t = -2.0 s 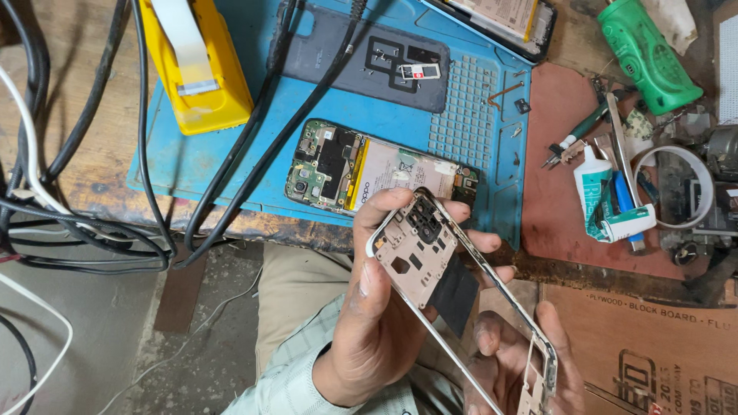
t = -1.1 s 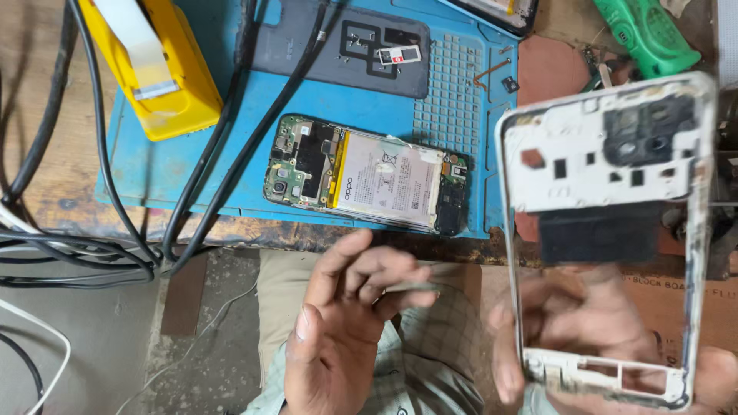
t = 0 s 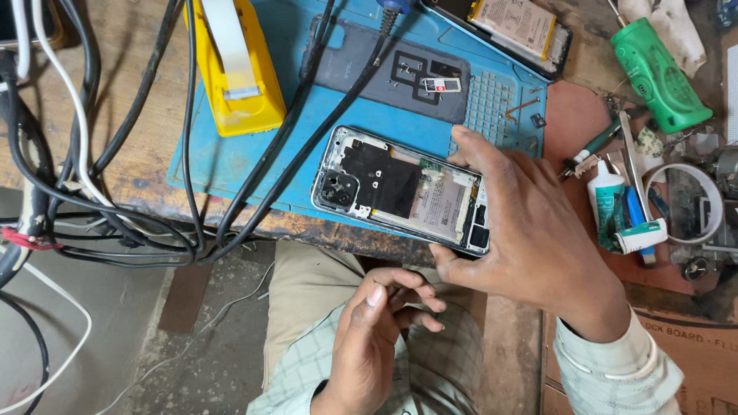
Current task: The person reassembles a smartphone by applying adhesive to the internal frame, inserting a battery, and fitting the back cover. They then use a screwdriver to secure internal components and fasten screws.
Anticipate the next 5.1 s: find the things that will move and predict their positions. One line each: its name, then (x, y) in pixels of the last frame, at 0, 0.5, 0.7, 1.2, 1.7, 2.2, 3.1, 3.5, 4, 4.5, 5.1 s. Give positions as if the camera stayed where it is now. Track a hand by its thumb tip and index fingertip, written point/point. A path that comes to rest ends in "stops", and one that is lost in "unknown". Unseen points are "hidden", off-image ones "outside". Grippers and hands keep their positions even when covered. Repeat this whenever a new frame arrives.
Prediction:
white phone midframe: (404, 191) (415, 194) (427, 209) (464, 328) (468, 399) (468, 403) (445, 409) (416, 414) (398, 404) (409, 368) (407, 401)
opened Oppo phone body with battery: (404, 196) (412, 202) (422, 217) (464, 334) (466, 403) (466, 407) (445, 411) outside (398, 408) (412, 368) (406, 398)
left hand: (372, 291)/(415, 284) (403, 299)/(394, 224) (414, 295)/(380, 212) (429, 325)/(456, 287) (443, 395)/(455, 365) (439, 397)/(446, 364) (427, 360)/(437, 368) (408, 354)/(411, 378) (394, 323)/(399, 352) (322, 341)/(363, 356) (383, 343)/(385, 357)
right hand: (440, 253)/(466, 128) (449, 262)/(495, 130) (453, 288)/(513, 146) (542, 323)/(590, 251) (468, 327)/(471, 303) (488, 333)/(480, 323) (473, 347)/(458, 315) (477, 372)/(466, 367) (463, 366)/(448, 357) (477, 316)/(460, 314) (452, 340)/(435, 335)

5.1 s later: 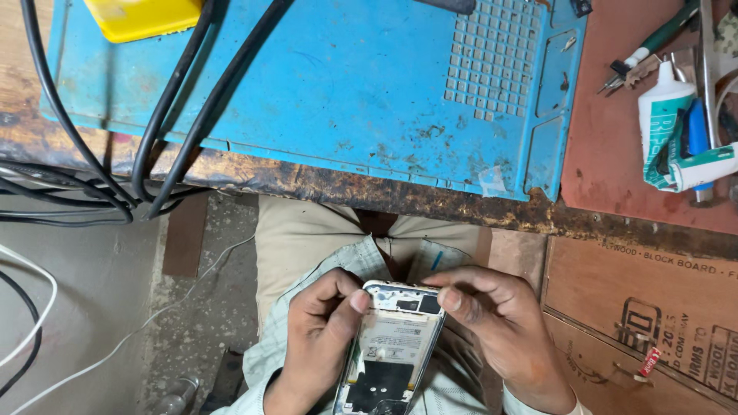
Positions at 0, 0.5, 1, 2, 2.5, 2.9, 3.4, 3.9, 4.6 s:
white phone midframe: (390, 355) (383, 354) (367, 356) (478, 206) (442, 135) (437, 138) (445, 134) (482, 127) (471, 122)
opened Oppo phone body with battery: (390, 352) (383, 350) (367, 353) (481, 178) (444, 111) (443, 111) (447, 111) (485, 108) (475, 130)
left hand: (364, 292)/(367, 307) (399, 300)/(395, 298) (382, 289)/(383, 298) (364, 223)/(319, 139) (428, 146)/(409, 83) (427, 144)/(404, 89) (433, 151)/(398, 97) (419, 141)/(414, 81) (509, 199)/(486, 120)
right hand: (446, 289)/(427, 281) (425, 302)/(418, 300) (404, 320)/(404, 318) (612, 217)/(624, 183) (558, 147)/(558, 127) (591, 139)/(564, 124) (523, 151)/(579, 117) (548, 128)/(682, 58) (571, 210)/(667, 107)

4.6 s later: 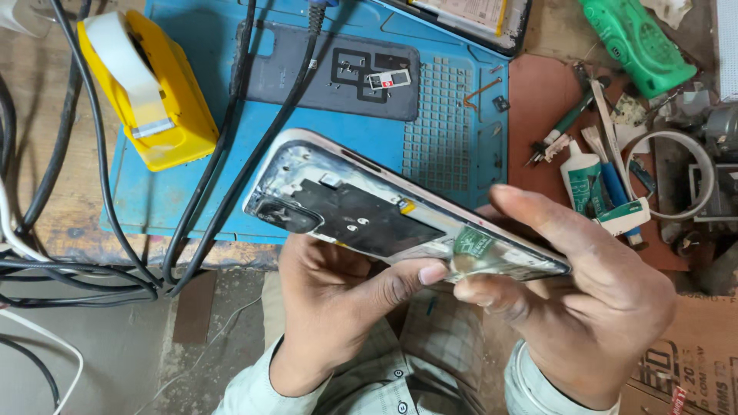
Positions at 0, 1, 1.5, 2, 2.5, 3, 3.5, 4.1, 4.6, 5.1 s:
white phone midframe: (398, 219) (402, 237) (405, 239) (414, 234) (413, 240) (416, 233) (431, 165) (427, 283) (403, 312) (91, 195)
opened Oppo phone body with battery: (401, 224) (402, 227) (404, 227) (414, 223) (413, 224) (415, 221) (436, 172) (433, 283) (403, 309) (89, 189)
left hand: (430, 270)/(408, 217) (371, 257)/(363, 219) (391, 257)/(368, 225) (405, 243)/(363, 224) (404, 245)/(365, 223) (404, 242)/(362, 219) (390, 260)/(312, 143) (254, 287)/(389, 239) (376, 310)/(398, 290) (31, 201)/(75, 177)
right hand: (474, 274)/(521, 201) (458, 246)/(468, 211) (453, 242)/(466, 224) (499, 238)/(501, 204) (517, 236)/(517, 215) (449, 230)/(511, 197) (527, 225)/(529, 215) (521, 247)/(564, 174) (410, 262)/(460, 158) (189, 76)/(208, 107)

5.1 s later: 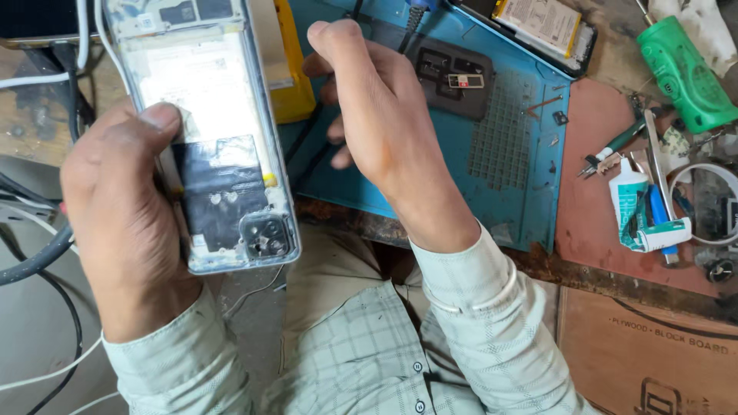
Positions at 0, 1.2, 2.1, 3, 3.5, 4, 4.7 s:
white phone midframe: (198, 121) (233, 82) (295, 134) (344, 144) (359, 155) (394, 203) (452, 221)
opened Oppo phone body with battery: (198, 115) (232, 76) (293, 129) (342, 139) (358, 150) (395, 198) (457, 223)
small piece of clear tape: hidden hidden (309, 182) (350, 162) (358, 170) (391, 206) (480, 228)
left hand: (152, 114)/(189, 103) (184, 65)/(218, 64) (270, 160)/(290, 129) (319, 161)/(340, 138) (325, 167)/(352, 143) (371, 198)/(386, 186) (398, 223)/(355, 122)
right hand: (324, 21)/(306, 65) (305, 82)/(307, 82) (336, 202)/(334, 187) (341, 178)/(362, 166) (370, 158)/(452, 114) (428, 171)/(469, 75) (466, 310)/(553, 181)

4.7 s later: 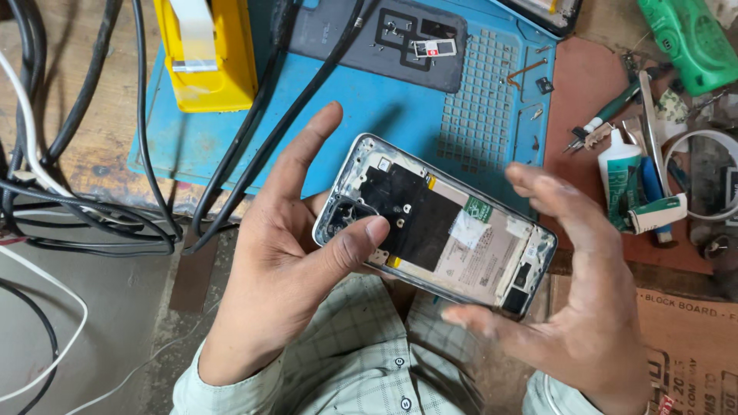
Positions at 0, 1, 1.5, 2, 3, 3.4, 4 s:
white phone midframe: (436, 227) (396, 154) (396, 154) (396, 154) (396, 154) (424, 128) (455, 142)
opened Oppo phone body with battery: (441, 229) (400, 154) (400, 154) (400, 154) (400, 154) (427, 127) (460, 143)
yellow tape dispenser: (205, 46) (205, 46) (228, 54) (231, 48) (236, 38) stops
small piece of clear tape: (467, 231) (427, 143) (427, 143) (427, 143) (427, 143) (442, 127) (470, 141)
small strip of clear tape: hidden hidden hidden hidden (464, 50) (664, 95) hidden
green and white precision screwdriver: (611, 108) (611, 108) (611, 108) (611, 108) (611, 108) (611, 108) (647, 104)
left hand: (376, 230)/(328, 115) (229, 134)/outside (242, 105)/(205, 22) unknown
right hand: (454, 317)/(547, 178) (430, 152)/(450, 83) (241, 10)/(248, 50) (237, 26)/(255, 44) (443, 79)/(466, 49) (674, 100)/(685, 86) (632, 108)/(666, 108)

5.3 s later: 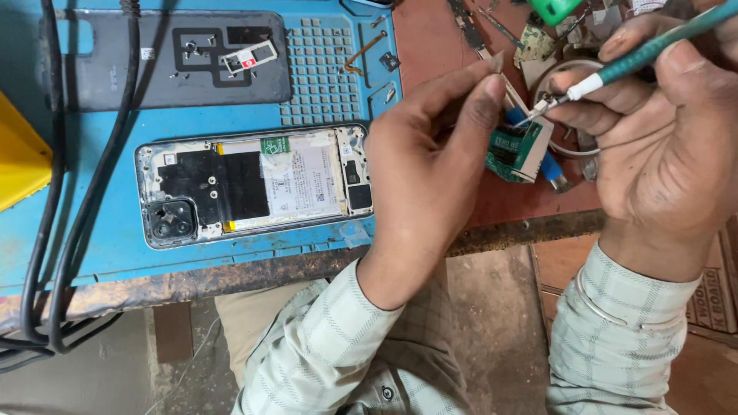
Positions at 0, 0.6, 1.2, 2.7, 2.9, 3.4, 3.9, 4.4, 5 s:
small strip of clear tape: (496, 61) (497, 72) (498, 83) (510, 102) (516, 118) (529, 69) (479, 61) hidden hidden
green and white precision screwdriver: (646, 53) (627, 55) (619, 62) (605, 73) (611, 77) (616, 45) (640, 53) (632, 48) (610, 75)
left hand: (493, 87)/(496, 68) (530, 116)/(528, 78) (483, 87)/(486, 60) (496, 91)/(508, 97) (485, 85)/(489, 91) (523, 138)/(519, 97) (470, 93)/(475, 63) (461, 89)/(469, 48) (498, 131)/(489, 106)
right hand: (679, 77)/(653, 57) (656, 74)/(630, 54) (648, 81)/(616, 62) (643, 91)/(604, 66) (647, 91)/(609, 67) (657, 83)/(631, 50) (666, 82)/(642, 51) (640, 78)/(618, 54) (602, 93)/(585, 75)

